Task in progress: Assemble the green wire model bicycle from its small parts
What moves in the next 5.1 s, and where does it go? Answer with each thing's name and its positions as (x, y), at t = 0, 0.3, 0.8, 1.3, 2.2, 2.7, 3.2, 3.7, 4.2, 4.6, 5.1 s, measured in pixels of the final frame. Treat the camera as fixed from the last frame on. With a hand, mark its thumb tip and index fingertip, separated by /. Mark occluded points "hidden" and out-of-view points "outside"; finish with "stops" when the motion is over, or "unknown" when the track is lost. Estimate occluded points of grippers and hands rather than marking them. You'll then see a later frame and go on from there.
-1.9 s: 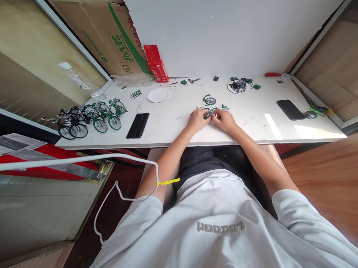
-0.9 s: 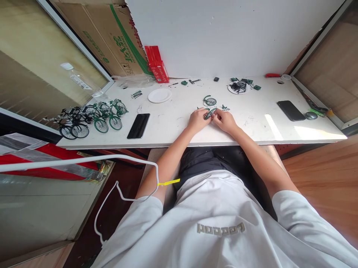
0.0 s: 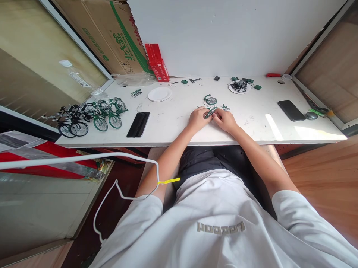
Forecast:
partly assembled green model bicycle: (208, 112) (207, 111) (205, 105) (210, 108) (211, 101) (207, 105) (196, 101) stops
left hand: (211, 115)/(209, 117) (211, 114)/(211, 114) (207, 113)/(212, 111) (208, 112)/(210, 106) (208, 108)/(208, 99) (210, 107)/(208, 102) (205, 102)/(198, 100) stops
right hand: (213, 115)/(215, 118) (214, 110)/(216, 118) (212, 110)/(214, 116) (217, 103)/(218, 111) (219, 104)/(217, 108) (211, 112)/(216, 117) (226, 107)/(223, 106) (220, 114)/(218, 115) (220, 114)/(219, 114) (222, 113)/(221, 115) (222, 111)/(222, 112)

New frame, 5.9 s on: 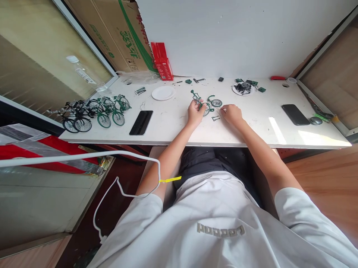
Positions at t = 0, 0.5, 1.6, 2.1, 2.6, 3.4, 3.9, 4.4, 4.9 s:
partly assembled green model bicycle: (200, 103) (200, 104) (207, 105) (207, 105) (207, 105) (210, 106) (211, 106) (202, 103) (198, 103)
left hand: (207, 104)/(202, 102) (206, 104)/(201, 102) (213, 105)/(207, 103) (213, 105)/(207, 103) (213, 106)/(207, 104) (215, 111)/(210, 106) (216, 115)/(211, 105) (211, 107)/(203, 101) (205, 103)/(197, 99)
right hand: (223, 111)/(221, 112) (228, 108)/(226, 109) (217, 108)/(218, 114) (217, 108)/(219, 114) (216, 108)/(219, 115) (213, 111)/(216, 116) (213, 111)/(217, 116) (226, 110)/(221, 109) (227, 114)/(223, 113)

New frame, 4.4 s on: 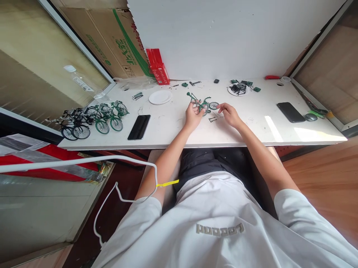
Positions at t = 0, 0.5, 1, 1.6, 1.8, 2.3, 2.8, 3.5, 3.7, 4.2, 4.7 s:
left hand: (207, 108)/(200, 103) (201, 105)/(193, 101) (201, 104)/(193, 101) (202, 104)/(194, 101) (202, 105)/(194, 101) (203, 106)/(196, 102) (204, 107)/(196, 103) (205, 108)/(197, 103) stops
right hand: (222, 110)/(218, 109) (224, 114)/(220, 113) (218, 113)/(212, 111) (214, 110)/(209, 111) (213, 110)/(211, 112) (212, 110)/(212, 112) (212, 111)/(210, 113) (211, 110)/(210, 113) (211, 111)/(211, 114) (212, 107)/(210, 109) (207, 107)/(206, 109)

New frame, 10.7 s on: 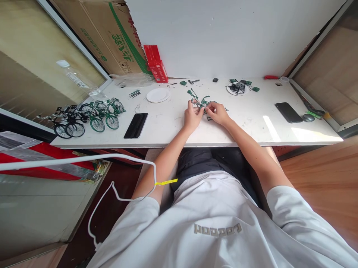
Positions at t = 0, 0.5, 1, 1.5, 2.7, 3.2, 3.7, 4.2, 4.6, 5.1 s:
partly assembled green model bicycle: (199, 103) (198, 103) (198, 103) (199, 102) (200, 101) (200, 100) (206, 103) (203, 103) (205, 105) (206, 104)

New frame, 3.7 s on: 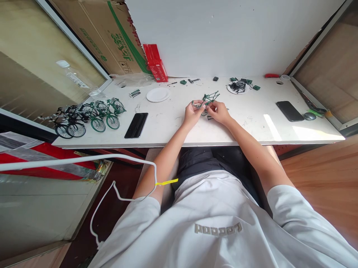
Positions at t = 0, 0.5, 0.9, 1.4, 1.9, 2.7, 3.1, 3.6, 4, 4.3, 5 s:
left hand: (206, 104)/(202, 102) (206, 104)/(200, 105) (209, 108)/(204, 105) (205, 102)/(204, 103) (206, 103)/(202, 103) (195, 98)/(194, 101) (195, 97)/(192, 103) (199, 98)/(198, 102) (204, 102)/(202, 106) (209, 108)/(204, 107) (209, 108)/(203, 105)

